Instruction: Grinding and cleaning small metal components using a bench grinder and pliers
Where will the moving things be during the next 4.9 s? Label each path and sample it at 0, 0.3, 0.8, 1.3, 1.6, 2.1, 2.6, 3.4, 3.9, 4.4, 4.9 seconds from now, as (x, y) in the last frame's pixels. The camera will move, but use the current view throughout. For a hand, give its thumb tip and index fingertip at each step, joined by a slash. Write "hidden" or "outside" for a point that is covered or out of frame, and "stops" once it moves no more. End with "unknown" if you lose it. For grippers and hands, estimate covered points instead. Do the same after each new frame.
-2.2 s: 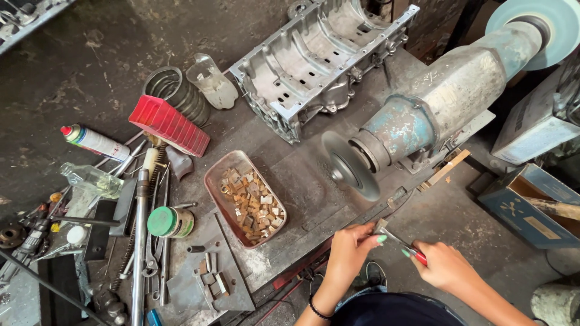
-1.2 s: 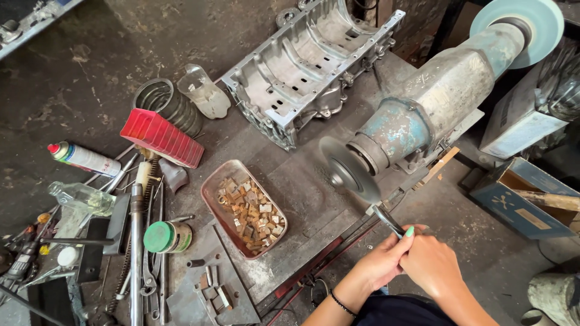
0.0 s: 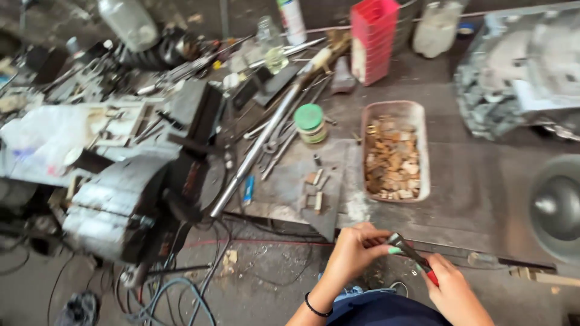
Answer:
red-handled pliers: (415, 258) (414, 236) (397, 225) (420, 234) (419, 248) (416, 255) (405, 225) (406, 230) (453, 276) (508, 291) (514, 258)
small grey metal piece: (390, 238) (297, 197) (287, 183) stops
small rusty metal piece: hidden hidden hidden hidden hidden hidden (399, 188) (403, 192) (492, 259) (534, 267) (537, 248)
left hand: (395, 250)/(392, 234) (300, 205)/(297, 197) (289, 188)/(286, 182) (362, 156)/(359, 153) (376, 163)/(374, 164) (368, 146)/(358, 155) (387, 177)/(396, 174) (396, 183)/(405, 181) (459, 296)/(451, 278) (518, 310)/(497, 300) (515, 275)/(489, 264)
right hand: (418, 272)/(415, 256) (412, 248)/(410, 228) (394, 235)/(396, 219) (412, 241)/(411, 230) (411, 257)/(418, 242) (410, 261)/(420, 246) (401, 237)/(410, 216) (400, 238)/(397, 242) (435, 269)/(424, 277) (483, 288)/(472, 302) (473, 250)/(462, 262)

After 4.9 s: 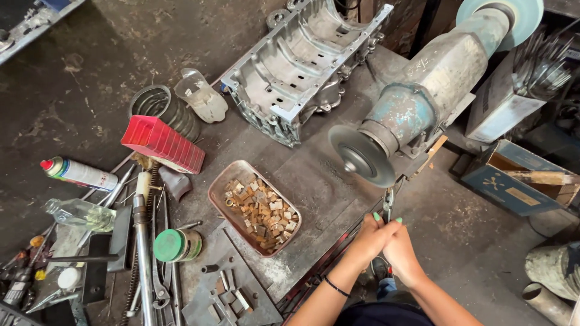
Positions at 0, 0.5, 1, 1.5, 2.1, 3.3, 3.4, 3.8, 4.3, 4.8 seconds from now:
red-handled pliers: (388, 210) (385, 213) (381, 218) (384, 218) (379, 267) (321, 224) (320, 223) (304, 249) stops
small rusty metal piece: (391, 190) (388, 192) (385, 193) (387, 194) (365, 241) (300, 223) (305, 221) (378, 226) (398, 214) (383, 202)
left hand: (398, 222)/(384, 226) (396, 229)/(379, 230) (392, 231)/(378, 233) (397, 230)/(385, 230) (352, 238)/(363, 230) (293, 233)/(291, 225) (296, 231)/(294, 226) (372, 232)/(366, 229) (397, 221)/(391, 219) (377, 211)/(377, 202)
right hand: (370, 225)/(373, 238) (379, 206)/(379, 216) (338, 190)/(335, 202) (373, 227)/(370, 235) (375, 280)/(383, 297) (300, 257)/(297, 235) (299, 258)/(296, 237) (387, 232)/(383, 220) (406, 214)/(401, 206) (382, 217)/(372, 220)

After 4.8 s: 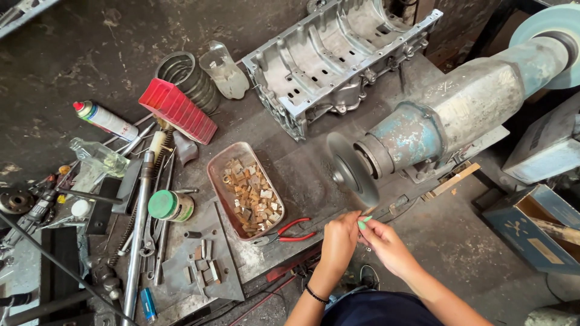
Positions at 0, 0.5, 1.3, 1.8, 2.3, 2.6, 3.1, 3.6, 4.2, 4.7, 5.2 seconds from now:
small rusty metal piece: (366, 213) (366, 212) (368, 213) (368, 212) (362, 211) (364, 210) (362, 213) (367, 210) (365, 211) (362, 222) (301, 256)
left hand: (356, 220)/(360, 211) (357, 217)/(360, 210) (359, 226)/(358, 212) (361, 221)/(359, 211) (355, 219)/(354, 214) (357, 219)/(358, 213) (356, 221)/(364, 222) (362, 216)/(370, 215) (359, 219)/(368, 218) (354, 233)/(351, 223) (300, 262)/(301, 253)
right hand: (361, 227)/(351, 227) (360, 225)/(350, 226) (364, 222)/(353, 212) (365, 218)/(356, 222) (358, 218)/(356, 230) (361, 215)/(368, 235) (354, 219)/(351, 226) (360, 215)/(361, 229) (357, 217)/(353, 219) (356, 230)/(348, 221) (308, 263)/(304, 264)

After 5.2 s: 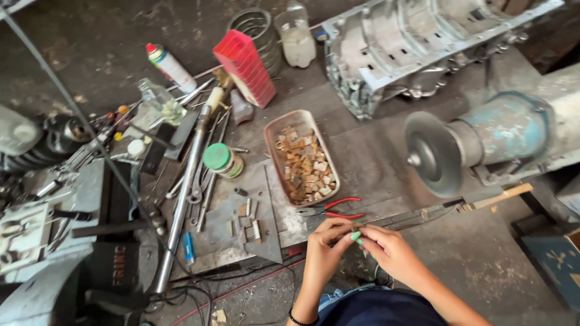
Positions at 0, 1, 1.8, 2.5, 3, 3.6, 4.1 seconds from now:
red-handled pliers: (327, 209) (327, 214) (316, 226) (334, 237) (329, 237) (355, 244) (412, 257)
small rusty metal piece: (355, 230) (297, 258) (276, 223) (303, 210) (307, 204) (352, 214) (428, 229)
left hand: (355, 235)/(358, 227) (293, 260)/(293, 254) (283, 230)/(285, 228) (301, 220)/(309, 217) (305, 210)/(308, 204) (348, 218)/(351, 213) (409, 259)/(414, 234)
right hand: (360, 239)/(354, 239) (343, 224)/(341, 214) (328, 240)/(323, 241) (325, 252)/(316, 249) (320, 249)/(317, 255) (342, 245)/(341, 264) (396, 253)/(389, 263)

